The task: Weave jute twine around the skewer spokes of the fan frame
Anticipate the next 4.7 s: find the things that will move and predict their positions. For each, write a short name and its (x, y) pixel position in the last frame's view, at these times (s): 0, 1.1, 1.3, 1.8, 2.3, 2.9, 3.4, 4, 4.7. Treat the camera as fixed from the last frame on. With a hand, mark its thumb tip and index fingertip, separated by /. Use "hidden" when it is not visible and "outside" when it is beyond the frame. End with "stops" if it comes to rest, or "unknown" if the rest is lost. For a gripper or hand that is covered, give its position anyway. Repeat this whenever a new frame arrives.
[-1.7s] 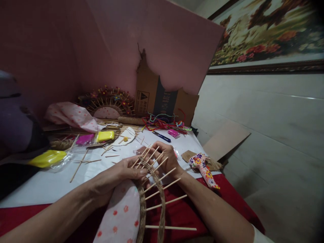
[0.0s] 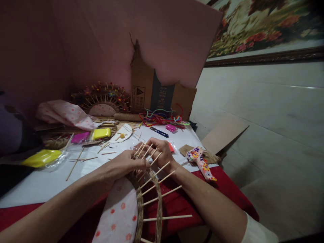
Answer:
left hand: (151, 166)/(152, 167) (148, 167)/(150, 168) (148, 167)/(150, 168) (151, 166)/(153, 168) (147, 168)/(149, 171) (149, 166)/(148, 172) (148, 168)/(149, 172) (150, 165)/(151, 170) (150, 169)/(154, 163)

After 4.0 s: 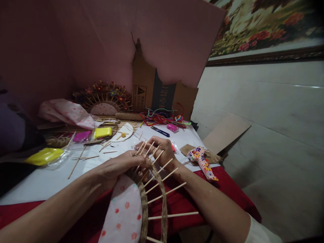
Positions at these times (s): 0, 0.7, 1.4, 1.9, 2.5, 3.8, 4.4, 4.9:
fan frame with skewer spokes and floral fabric: (140, 194) (142, 192) (139, 194) (139, 201) (140, 200) (141, 195) (140, 196) (137, 196)
jute twine strand: (151, 160) (151, 158) (149, 150) (148, 145) (143, 153) (138, 145) (139, 148) (141, 144)
left hand: (152, 163)/(153, 169) (152, 168)/(156, 162) (150, 169)/(151, 167) (152, 175)/(154, 170) (150, 176)/(153, 175) (153, 162)/(152, 164) (151, 159)/(153, 165) (146, 155)/(140, 155)
right hand: (145, 144)/(147, 150) (147, 141)/(150, 147) (146, 143)/(150, 147) (150, 135)/(154, 141) (143, 147)/(149, 150) (129, 137)/(139, 138) (137, 149)/(141, 150) (138, 149)/(144, 151)

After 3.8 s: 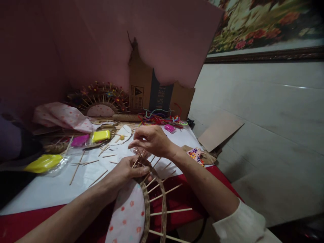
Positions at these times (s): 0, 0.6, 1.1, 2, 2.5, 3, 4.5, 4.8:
fan frame with skewer spokes and floral fabric: (143, 199) (142, 201) (139, 201) (135, 198) (121, 194) hidden (76, 169) (72, 167)
jute twine spool: (126, 117) (126, 117) (126, 117) (126, 117) (126, 117) (135, 126) (133, 135) (150, 116)
jute twine strand: (138, 151) (139, 153) (141, 149) (148, 135) (145, 130) (122, 109) (108, 126) (124, 125)
left hand: (153, 167)/(152, 169) (152, 166)/(153, 170) (146, 162)/(140, 161) (137, 155)/(130, 149) (121, 146)/(116, 136) unknown
right hand: (129, 144)/(139, 144) (137, 154)/(140, 154) (138, 155)/(143, 156) (153, 129)/(155, 135) (158, 127)/(161, 130) (150, 97)/(144, 109) (141, 143)/(140, 135) (159, 126)/(157, 121)

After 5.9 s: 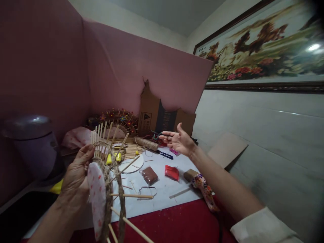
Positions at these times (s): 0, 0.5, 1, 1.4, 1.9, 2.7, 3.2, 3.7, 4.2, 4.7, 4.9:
fan frame with skewer spokes and floral fabric: (107, 189) (128, 195) (139, 200) (140, 208) (145, 214) (143, 211) (141, 212) (142, 217) (141, 220) stops
jute twine strand: (152, 138) (176, 151) (152, 150) (152, 161) (158, 169) (160, 159) (161, 167) (161, 173) (159, 177) (162, 166) (161, 164)
left hand: (95, 151)/(91, 146) (118, 154)/(112, 148) (142, 161)/(138, 155) (150, 168)/(146, 161) (153, 174)/(150, 164) (152, 174)/(149, 168) (150, 175)/(145, 167) (150, 177)/(146, 169) (149, 178)/(146, 169) (152, 179)/(149, 171) (151, 179)/(148, 171)
right hand: (182, 122)/(166, 132) (204, 150)/(203, 149) (156, 159)/(150, 149) (155, 158)/(153, 163) (161, 171)/(159, 173) (165, 156)/(168, 160) (168, 166)/(171, 169) (166, 175)/(168, 177) (162, 179)/(166, 182) (169, 164)/(172, 165) (167, 159)/(171, 162)

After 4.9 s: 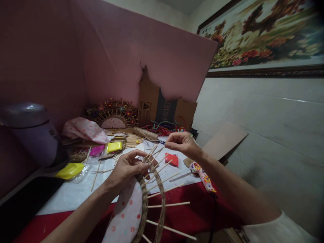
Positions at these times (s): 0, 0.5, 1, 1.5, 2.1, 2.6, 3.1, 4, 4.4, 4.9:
jute twine strand: (160, 150) (160, 148) (159, 147) (162, 152) (162, 163) (162, 164) (163, 160) (160, 148) (158, 152) (152, 163)
right hand: (166, 145)/(170, 148) (163, 143)/(168, 146) (164, 140)/(167, 144) (168, 148)/(174, 151) (168, 168)/(172, 170) (170, 169)/(174, 171) (171, 162)/(175, 165) (166, 144)/(168, 147) (163, 147)/(165, 151) (152, 156)/(154, 160)

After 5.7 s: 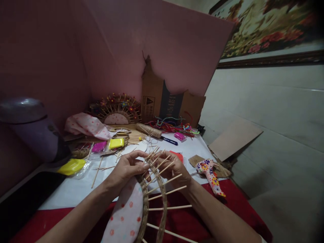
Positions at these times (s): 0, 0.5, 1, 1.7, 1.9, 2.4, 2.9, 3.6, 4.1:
jute twine strand: (155, 160) (155, 160) (156, 159) (157, 159) (159, 157) (161, 156) (162, 156) (156, 164) (156, 167)
right hand: (157, 159)/(157, 160) (157, 164)/(158, 160) (157, 162)/(155, 157) (157, 165)/(157, 157) (160, 164)/(158, 157) (169, 152)/(171, 158) (170, 150)/(170, 157) (159, 171)/(161, 171) (160, 177)/(161, 176)

